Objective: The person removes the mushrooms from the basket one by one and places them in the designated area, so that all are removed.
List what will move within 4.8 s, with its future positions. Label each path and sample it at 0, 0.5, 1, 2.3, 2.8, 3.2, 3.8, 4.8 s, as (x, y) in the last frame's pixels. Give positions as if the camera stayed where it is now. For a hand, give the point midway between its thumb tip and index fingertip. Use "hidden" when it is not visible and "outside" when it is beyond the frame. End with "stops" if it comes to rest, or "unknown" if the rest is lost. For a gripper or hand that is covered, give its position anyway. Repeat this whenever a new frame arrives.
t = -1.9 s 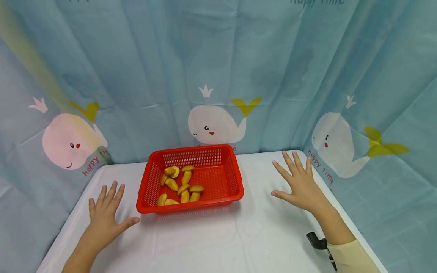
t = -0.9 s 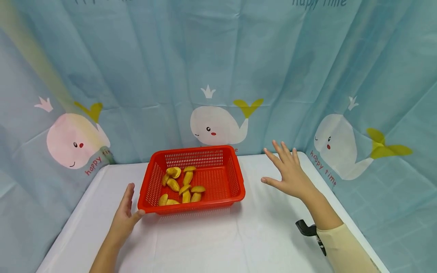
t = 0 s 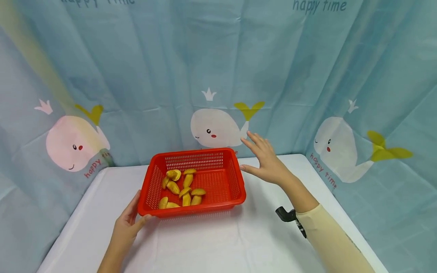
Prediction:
right hand: (237, 154) (223, 142) (212, 136) (179, 148) (179, 154) (181, 159) (182, 166) (186, 173)

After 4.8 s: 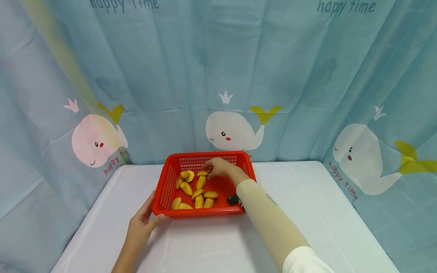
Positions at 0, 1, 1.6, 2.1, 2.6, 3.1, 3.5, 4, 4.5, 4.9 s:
yellow mushroom: (201, 180) (201, 181) (201, 181) (201, 173) (205, 169) (210, 170) (219, 168) (233, 167) (247, 165) (258, 166)
right hand: (199, 174) (199, 177) (198, 176) (198, 168) (200, 165) (206, 165) (214, 164) (229, 160) (244, 159) (255, 159)

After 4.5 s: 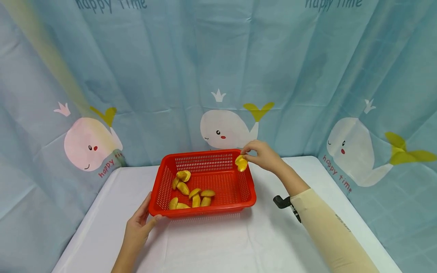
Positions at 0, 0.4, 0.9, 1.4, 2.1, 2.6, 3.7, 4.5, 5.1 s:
yellow mushroom: (242, 163) (252, 163) (258, 167) (260, 172) (262, 177) (264, 180) stops
right hand: (238, 157) (249, 157) (255, 161) (258, 167) (261, 171) (262, 174) (263, 167) (243, 152) (222, 149)

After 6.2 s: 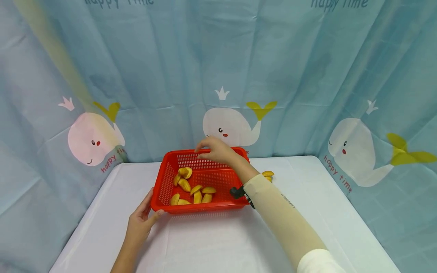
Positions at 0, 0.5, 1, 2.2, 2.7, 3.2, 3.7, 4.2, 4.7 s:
right hand: (191, 155) (187, 158) (185, 160) (185, 169) (184, 170) stops

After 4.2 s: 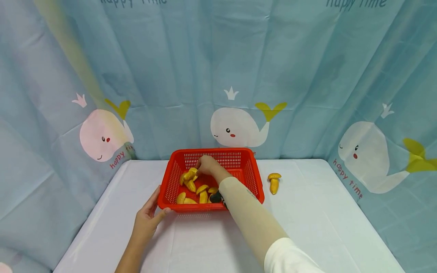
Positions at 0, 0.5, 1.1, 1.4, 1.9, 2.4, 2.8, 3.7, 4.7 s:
yellow mushroom: (191, 174) (190, 174) (194, 166) (195, 164) (204, 169) (215, 172) (225, 176) (249, 184) (282, 189)
right hand: (190, 173) (189, 172) (192, 160) (193, 157) (202, 160) (213, 162) (223, 165) (250, 174) (284, 179)

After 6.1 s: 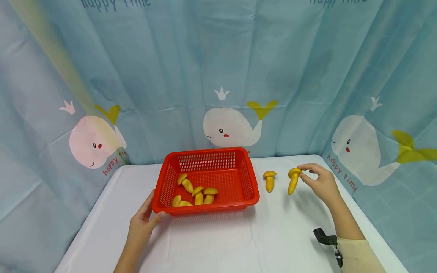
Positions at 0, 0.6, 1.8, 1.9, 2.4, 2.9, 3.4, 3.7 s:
right hand: (297, 172) (295, 168) (289, 170) (289, 171) (285, 171) (284, 172) (285, 170) (283, 168)

